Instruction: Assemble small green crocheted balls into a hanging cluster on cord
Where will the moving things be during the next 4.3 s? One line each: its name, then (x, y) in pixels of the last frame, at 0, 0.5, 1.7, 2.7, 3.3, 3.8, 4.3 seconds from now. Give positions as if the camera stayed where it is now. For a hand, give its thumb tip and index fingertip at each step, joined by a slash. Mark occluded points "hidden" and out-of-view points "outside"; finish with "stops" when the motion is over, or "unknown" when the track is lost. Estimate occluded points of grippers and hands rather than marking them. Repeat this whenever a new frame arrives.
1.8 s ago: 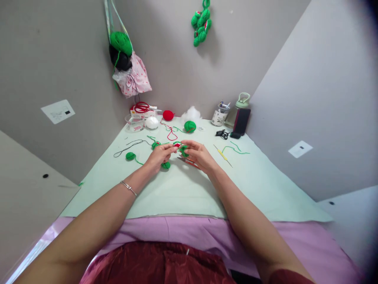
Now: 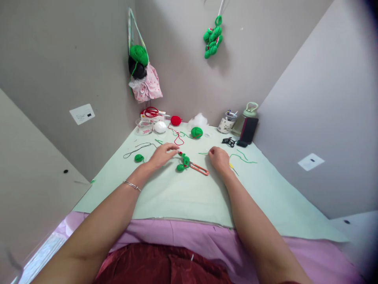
small green crocheted ball: hidden (163, 147) (177, 156) hidden (179, 163) hidden hidden
thin metal yarn needle: hidden (203, 145) (194, 148) (186, 154) (187, 152) (191, 149) (187, 151)
left hand: (178, 151)/(179, 150) (165, 151)/(166, 147) (189, 159)/(188, 157) (187, 148)/(191, 153) (188, 149)/(186, 151) (186, 151)/(190, 146) (187, 154)/(192, 149)
right hand: (212, 153)/(209, 154) (203, 147)/(202, 148) (196, 150)/(194, 155) (187, 156)/(186, 160) (189, 154)/(188, 155) (192, 152)/(191, 152) (190, 154)/(188, 155)

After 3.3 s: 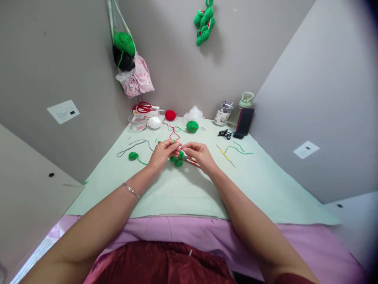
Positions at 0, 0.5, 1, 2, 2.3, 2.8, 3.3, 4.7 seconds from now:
left hand: (182, 144)/(181, 146) (180, 146)/(185, 141) (181, 149)/(187, 143) (181, 152)/(188, 151) (181, 150)/(187, 148) (179, 151)/(185, 147) (178, 151)/(185, 148) (179, 147)/(177, 148)

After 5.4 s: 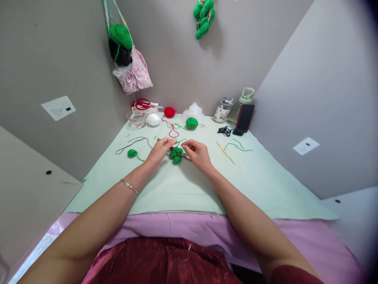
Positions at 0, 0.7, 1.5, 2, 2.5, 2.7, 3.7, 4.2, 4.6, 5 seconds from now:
green crocheted ball cluster: (178, 156) (178, 156) (178, 156) (178, 156) (178, 156) (180, 156) (182, 149) (189, 149) stops
small green crocheted ball: (172, 155) (178, 149) (184, 154) (189, 157) (201, 154) (192, 150) hidden hidden hidden hidden
thin metal yarn needle: (181, 144) (185, 143) (194, 137) (196, 134) (201, 133) (200, 135) hidden hidden hidden hidden
left hand: (178, 140)/(177, 144) (170, 134)/(166, 143) (187, 156)/(186, 161) (183, 148)/(182, 147) (182, 155)/(181, 151) (183, 156)/(180, 154) (178, 147)/(183, 144) (186, 150)/(187, 153) (185, 147)/(190, 152) (185, 147)/(187, 151)
right hand: (183, 147)/(182, 148) (186, 144)/(186, 147) (194, 136)/(195, 138) (202, 133)/(204, 135) (205, 132)/(208, 135) (199, 133)/(202, 137) (185, 144)/(182, 144) (195, 136)/(193, 137) stops

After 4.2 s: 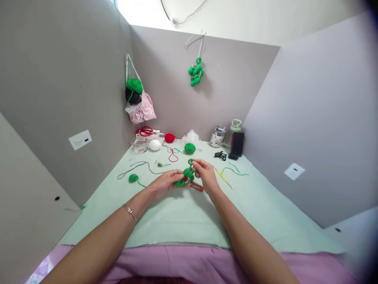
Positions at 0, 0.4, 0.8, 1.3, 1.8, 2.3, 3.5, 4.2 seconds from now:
thin metal yarn needle: hidden hidden hidden hidden hidden (190, 165) (186, 169) (184, 170)
right hand: (192, 162)/(191, 163) (191, 162)/(190, 163) (190, 163)/(190, 165) (190, 163)/(189, 165) (191, 163)/(190, 162) (190, 164)/(190, 166) (187, 169)/(187, 169) (185, 170)/(186, 170)

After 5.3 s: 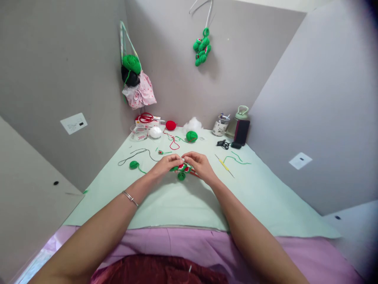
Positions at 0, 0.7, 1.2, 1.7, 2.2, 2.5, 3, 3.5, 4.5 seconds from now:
green crocheted ball cluster: (182, 170) (185, 176) (181, 177) (177, 163) stops
thin metal yarn needle: (183, 159) (194, 150) (195, 151) (193, 150) (188, 153) (189, 153) (186, 155) (185, 157) (184, 159)
left hand: (185, 162)/(181, 166) (187, 170)/(185, 173) (189, 167)/(188, 175) (184, 157)/(184, 161) (179, 151)/(180, 155) (178, 151)/(181, 155) (177, 151)/(179, 153) (177, 150)/(177, 152) (179, 153)/(178, 150)
right hand: (184, 158)/(182, 159) (194, 150)/(195, 152) (197, 149)/(197, 151) (197, 151)/(198, 150) (190, 155)/(189, 154) (191, 154)/(190, 153) (189, 157)/(188, 157) (188, 158)/(187, 160) (187, 161)/(186, 163)

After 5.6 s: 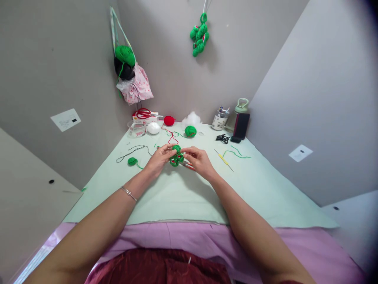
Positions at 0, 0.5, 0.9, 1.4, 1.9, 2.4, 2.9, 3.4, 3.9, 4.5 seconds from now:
green crocheted ball cluster: (177, 156) (177, 158) (177, 158) (180, 159) (179, 159) (180, 163) (178, 166) (176, 167) (177, 168) (179, 172)
left hand: (179, 151)/(178, 147) (178, 149)/(178, 148) (179, 149)/(180, 147) (183, 153)/(178, 150) (182, 154)/(179, 149) (184, 155)/(185, 156) (184, 154)/(182, 158) (185, 155)/(182, 160) (185, 157)/(182, 161) (187, 160)/(186, 163)
right hand: (184, 156)/(180, 154) (184, 155)/(180, 152) (182, 155)/(185, 154) (183, 153)/(188, 153) (184, 155)/(187, 152) (185, 152)/(185, 152) (187, 148)/(187, 151) (185, 154)/(186, 156) (188, 151)/(192, 154) (192, 145)/(197, 148)

